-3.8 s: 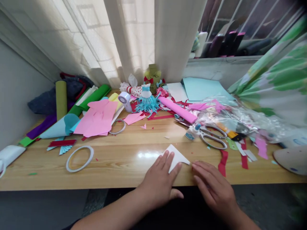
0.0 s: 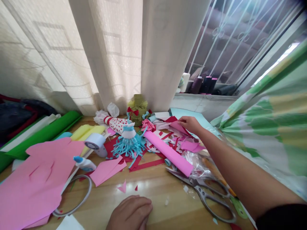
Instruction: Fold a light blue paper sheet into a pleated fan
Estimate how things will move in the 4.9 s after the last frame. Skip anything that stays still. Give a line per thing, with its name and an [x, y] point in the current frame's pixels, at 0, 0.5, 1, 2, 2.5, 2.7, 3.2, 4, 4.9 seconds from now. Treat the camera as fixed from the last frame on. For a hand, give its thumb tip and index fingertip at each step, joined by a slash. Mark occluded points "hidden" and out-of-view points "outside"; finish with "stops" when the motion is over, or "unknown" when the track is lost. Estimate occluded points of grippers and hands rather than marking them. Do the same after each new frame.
right hand: [177, 124]/[177, 121] [170, 125]/[171, 122] [172, 124]/[173, 121] [167, 138]/[165, 133] [167, 139]/[165, 135] [169, 138]/[167, 133] [173, 133]/[173, 129] [173, 131]/[173, 126] [169, 132]/[168, 127]

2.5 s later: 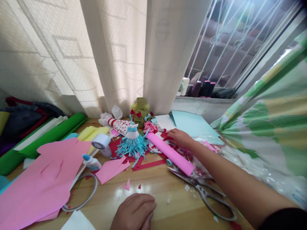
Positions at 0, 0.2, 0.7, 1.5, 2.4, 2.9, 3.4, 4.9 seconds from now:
red paper sheet: hidden hidden hidden [171, 133] [169, 133] [168, 131] hidden [171, 140]
left hand: [149, 208]/[158, 207] [149, 209]/[158, 207] [149, 208]/[158, 207] [148, 210]/[159, 209] [149, 212]/[159, 212] [149, 215]/[159, 215] [149, 219]/[159, 218] [150, 218]/[158, 219]
right hand: [169, 141]/[167, 136] [170, 139]/[168, 135] [174, 134]/[174, 131] [174, 133]/[174, 128] [170, 133]/[170, 128] [169, 131]/[169, 125] [168, 135]/[168, 129] [170, 140]/[169, 135]

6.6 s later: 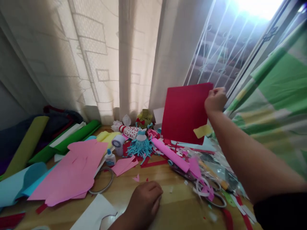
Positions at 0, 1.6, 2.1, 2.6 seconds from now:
light blue paper sheet: [204, 145] hidden [193, 131] [186, 108]

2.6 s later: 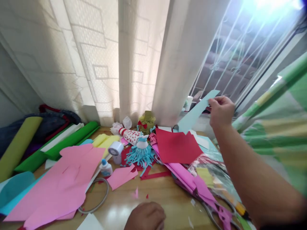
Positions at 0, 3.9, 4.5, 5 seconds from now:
light blue paper sheet: [197, 114] outside outside [144, 228]
left hand: [161, 219]/[166, 221] outside outside unknown

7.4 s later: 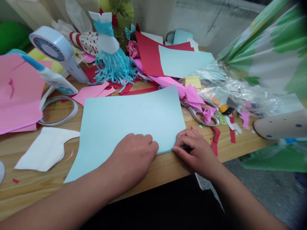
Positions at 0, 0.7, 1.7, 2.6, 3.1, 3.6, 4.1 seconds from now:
light blue paper sheet: [127, 125] [127, 123] [127, 123] [129, 124] [131, 124] [135, 123] [135, 124]
left hand: [151, 151]/[148, 157] [152, 152]/[148, 158] [156, 151]/[149, 156] [155, 151]/[148, 157] [153, 150]/[149, 154] [143, 154]/[141, 157] [140, 153]/[136, 156]
right hand: [174, 147]/[178, 150] [173, 146]/[179, 151] [175, 148]/[178, 148] [192, 154]/[187, 148] [169, 171]/[162, 156] [158, 174]/[154, 156] [152, 182]/[148, 159]

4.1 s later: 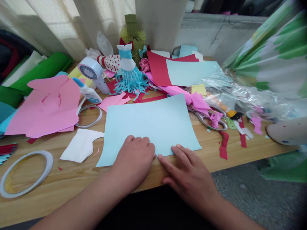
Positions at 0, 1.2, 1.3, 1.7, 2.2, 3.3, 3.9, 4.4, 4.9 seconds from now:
light blue paper sheet: [148, 127] [151, 129] [151, 129] [151, 130] [153, 130] [149, 130] [154, 131] [148, 130] [147, 130]
left hand: [153, 152]/[149, 155] [102, 161]/[95, 169] [97, 163]/[89, 172] [167, 198]/[173, 176] [148, 189]/[146, 160] [101, 192]/[109, 167] [152, 192]/[152, 161] [146, 184]/[151, 160] [158, 183]/[162, 159]
right hand: [164, 178]/[160, 157] [164, 177]/[160, 158] [164, 176]/[160, 158] [167, 175]/[161, 161] [166, 176]/[160, 159] [210, 160]/[207, 150] [188, 158]/[186, 154] [188, 150]/[191, 155] [187, 150]/[190, 154]

